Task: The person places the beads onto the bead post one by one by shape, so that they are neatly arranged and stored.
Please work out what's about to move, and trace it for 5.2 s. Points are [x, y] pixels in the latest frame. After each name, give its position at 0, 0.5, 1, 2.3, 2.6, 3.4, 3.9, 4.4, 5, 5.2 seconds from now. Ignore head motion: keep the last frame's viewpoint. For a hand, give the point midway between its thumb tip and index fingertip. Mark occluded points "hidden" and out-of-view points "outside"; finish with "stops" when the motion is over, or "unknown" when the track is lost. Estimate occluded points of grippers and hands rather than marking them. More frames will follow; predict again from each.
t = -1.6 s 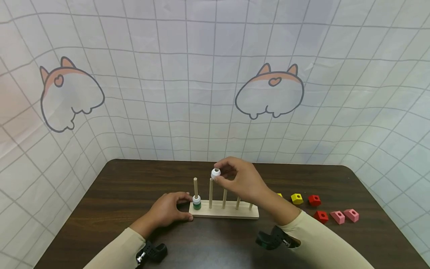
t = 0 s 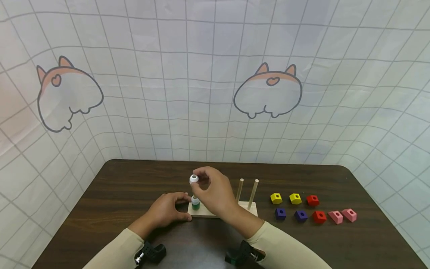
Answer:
white round bead: [193, 179] [194, 183] [194, 189] [195, 193] stops
purple square bead: [280, 214] [280, 214] [280, 214] [280, 214] [280, 214] [280, 214] [280, 214] [281, 211] [279, 209] [279, 203]
right hand: [193, 176] [194, 181] [195, 183] [205, 195] [212, 202] [261, 204] [279, 204] [279, 209] [277, 207] [277, 202]

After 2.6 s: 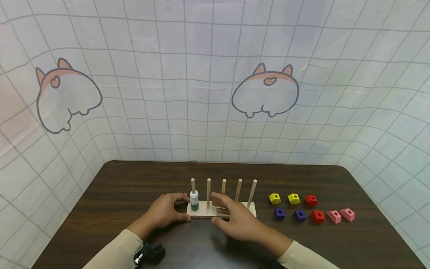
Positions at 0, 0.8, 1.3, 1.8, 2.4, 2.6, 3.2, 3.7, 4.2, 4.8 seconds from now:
purple square bead: [280, 214] [280, 214] [280, 214] [279, 212] [278, 210] [277, 204] [275, 187] [272, 180] [267, 174] [252, 173]
right hand: [211, 203] [259, 204] [277, 204] [278, 210] [276, 207] [276, 202] [275, 187] [272, 179] [267, 174] [252, 172]

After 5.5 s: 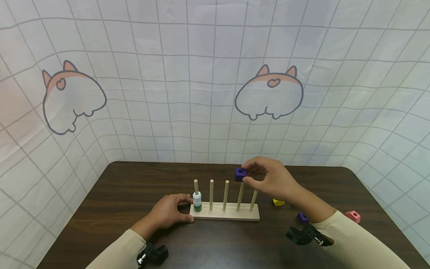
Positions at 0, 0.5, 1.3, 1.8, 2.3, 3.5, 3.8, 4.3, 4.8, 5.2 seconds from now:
purple square bead: [241, 174] [231, 175] [217, 176] [213, 177] [212, 179] [211, 195] [212, 197] [211, 203] [211, 206] [211, 208]
right hand: [241, 174] [232, 175] [219, 175] [215, 176] [213, 178] [215, 192] [214, 194] [214, 199] stops

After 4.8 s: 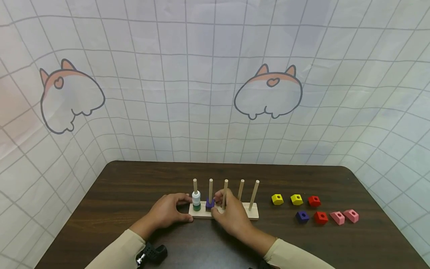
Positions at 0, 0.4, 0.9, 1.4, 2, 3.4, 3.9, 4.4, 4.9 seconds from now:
purple square bead: [302, 217] [302, 217] [302, 217] [302, 217] [302, 217] [301, 215] [295, 215] [286, 208] [280, 196]
right hand: [214, 199] [214, 199] [224, 201] [247, 205] [282, 201] [294, 212] [288, 213] [280, 207] [275, 195]

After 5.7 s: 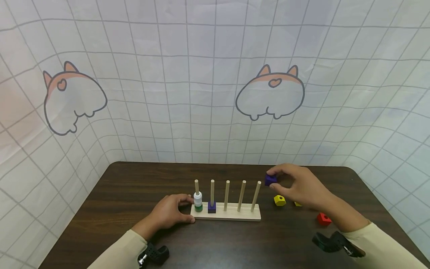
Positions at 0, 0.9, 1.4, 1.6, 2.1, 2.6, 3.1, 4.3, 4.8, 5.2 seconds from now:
purple square bead: [271, 180] [253, 177] [244, 177] [241, 177] [232, 177] [224, 178] [216, 178] [213, 184] [213, 192] [212, 197]
right hand: [267, 180] [250, 177] [241, 177] [239, 177] [230, 176] [222, 176] [214, 177] [211, 181] [215, 183] [214, 189]

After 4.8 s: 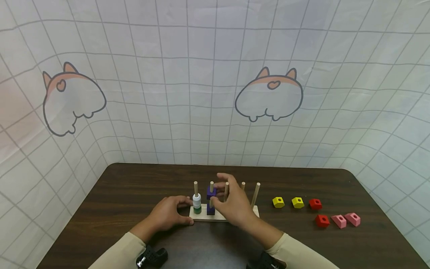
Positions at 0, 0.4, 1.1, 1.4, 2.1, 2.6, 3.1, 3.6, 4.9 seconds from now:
purple square bead: [212, 194] [211, 199] [211, 203] stops
right hand: [214, 185] [213, 191] [213, 195] [213, 195] [223, 201] [243, 209] [273, 206] [297, 208] [314, 218]

